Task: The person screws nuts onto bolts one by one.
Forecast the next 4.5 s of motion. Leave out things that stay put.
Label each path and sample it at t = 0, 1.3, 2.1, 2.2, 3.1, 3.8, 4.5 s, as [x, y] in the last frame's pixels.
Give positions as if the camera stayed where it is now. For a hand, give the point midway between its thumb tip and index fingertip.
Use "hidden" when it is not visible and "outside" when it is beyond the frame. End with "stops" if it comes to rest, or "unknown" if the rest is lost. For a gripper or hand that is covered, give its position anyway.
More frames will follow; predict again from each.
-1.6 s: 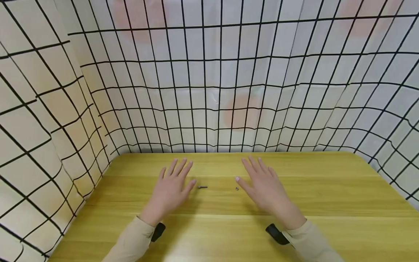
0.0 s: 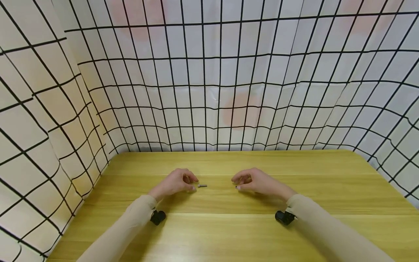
small metal bolt: [202, 186] [203, 186] [201, 180] [202, 179] [202, 168] [201, 163] [202, 161]
small metal nut: [236, 187] [236, 187] [236, 187] [236, 187] [235, 185] [233, 179] [230, 163]
left hand: [206, 184] [208, 185] [207, 179] [207, 178] [206, 166] [206, 163] [207, 162]
right hand: [242, 183] [242, 186] [242, 186] [242, 186] [243, 185] [240, 178] [237, 164]

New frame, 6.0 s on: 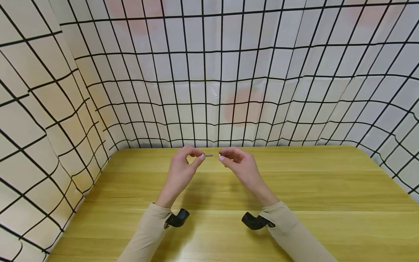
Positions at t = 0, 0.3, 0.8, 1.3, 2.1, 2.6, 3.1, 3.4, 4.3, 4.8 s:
small metal bolt: [208, 155] [210, 155] [212, 157] [212, 157] [216, 157] [214, 156] stops

